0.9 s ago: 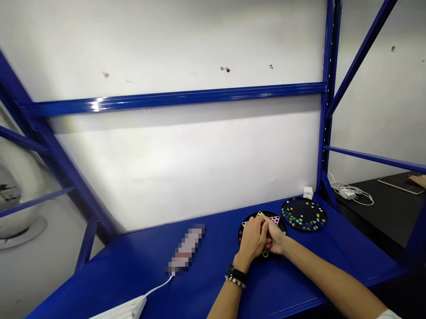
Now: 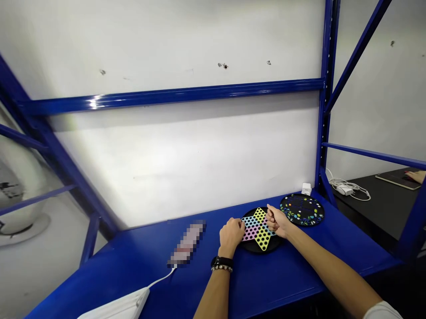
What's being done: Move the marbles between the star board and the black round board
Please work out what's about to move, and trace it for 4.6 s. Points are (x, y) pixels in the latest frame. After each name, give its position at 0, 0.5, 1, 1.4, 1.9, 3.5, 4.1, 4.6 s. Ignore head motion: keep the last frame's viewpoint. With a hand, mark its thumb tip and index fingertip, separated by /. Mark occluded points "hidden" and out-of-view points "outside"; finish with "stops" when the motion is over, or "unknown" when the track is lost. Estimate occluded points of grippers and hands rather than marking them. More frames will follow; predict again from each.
left hand: (242, 221)/(241, 228) (245, 215)/(243, 231) (262, 217)/(262, 223) (258, 225)/(255, 219) (252, 223)/(249, 215) (255, 226)/(256, 217) stops
right hand: (266, 204)/(272, 215) (267, 204)/(272, 215) (258, 211)/(262, 226) (286, 198)/(289, 206) (271, 210)/(273, 207) (306, 219)/(302, 218) (302, 220)/(298, 218) (276, 217)/(275, 216)

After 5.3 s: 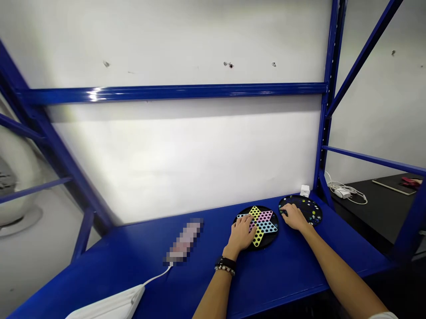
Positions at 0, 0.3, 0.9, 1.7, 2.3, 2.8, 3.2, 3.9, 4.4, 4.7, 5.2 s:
left hand: (254, 225)/(255, 217) (254, 226)/(255, 217) (254, 226)/(254, 217) (289, 236)/(287, 226) (280, 222)/(280, 220) (268, 217)/(269, 215) (267, 217)/(267, 215) (267, 218)/(267, 215) (268, 218)/(268, 216) (268, 220)/(267, 219) (268, 220)/(267, 220)
right hand: (284, 214)/(280, 210) (284, 213)/(282, 209) (285, 212)/(284, 211) (283, 213)/(281, 210) (282, 207)/(281, 206) (286, 200)/(285, 203) (272, 217)/(274, 217) (270, 219)/(269, 218) (276, 205)/(274, 211) (302, 211)/(303, 210) (310, 212)/(310, 212)

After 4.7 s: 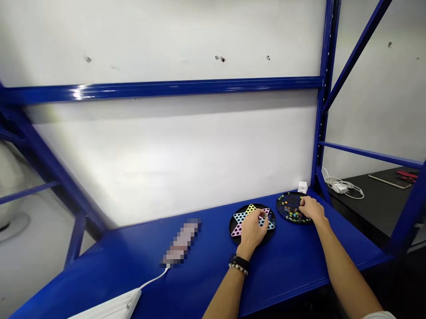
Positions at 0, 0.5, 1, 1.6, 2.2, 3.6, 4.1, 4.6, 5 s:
left hand: (266, 218)/(265, 217) (266, 218)/(265, 218) (265, 218)/(265, 217) (269, 216)/(270, 213) (262, 212)/(261, 208) (270, 220)/(268, 214) (268, 218)/(267, 216) stops

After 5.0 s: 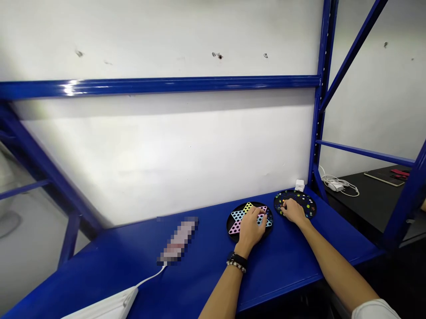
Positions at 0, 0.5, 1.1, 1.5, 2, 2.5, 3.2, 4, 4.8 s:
left hand: (264, 215)/(265, 215) (265, 215)/(265, 216) (265, 216)/(266, 216) (265, 216)/(266, 217) (266, 216)/(266, 217) (266, 216)/(266, 217) (266, 218)/(267, 218) (276, 222)/(277, 221) (291, 214)/(293, 213)
right hand: (283, 208)/(284, 208) (287, 197)/(291, 204) (288, 210)/(292, 216) (286, 209)/(287, 213) (277, 210)/(281, 214) unknown

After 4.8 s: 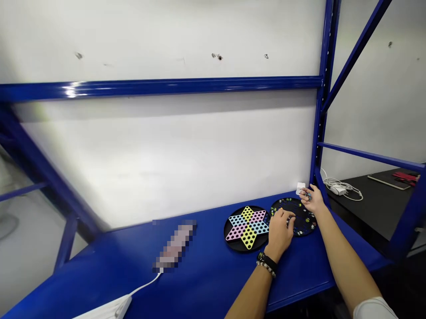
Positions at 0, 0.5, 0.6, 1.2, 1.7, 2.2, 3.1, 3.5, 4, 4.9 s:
left hand: (292, 218)/(294, 217) (275, 210)/(277, 209) (276, 211)/(278, 208) (277, 210)/(280, 208) (261, 210)/(268, 209) (240, 222)/(247, 222) (243, 222)/(249, 226) stops
right hand: (307, 185)/(304, 189) (268, 200)/(274, 211) (268, 200)/(275, 209) unknown

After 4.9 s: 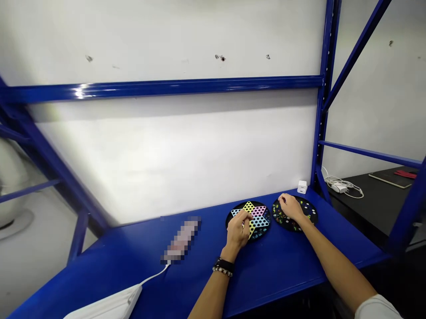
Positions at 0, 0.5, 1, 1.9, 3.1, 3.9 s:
right hand: (281, 199)/(279, 203) (286, 218)/(283, 214) (282, 200)/(282, 202) (278, 209)/(279, 211) (283, 192)/(280, 197) (281, 205)/(281, 207)

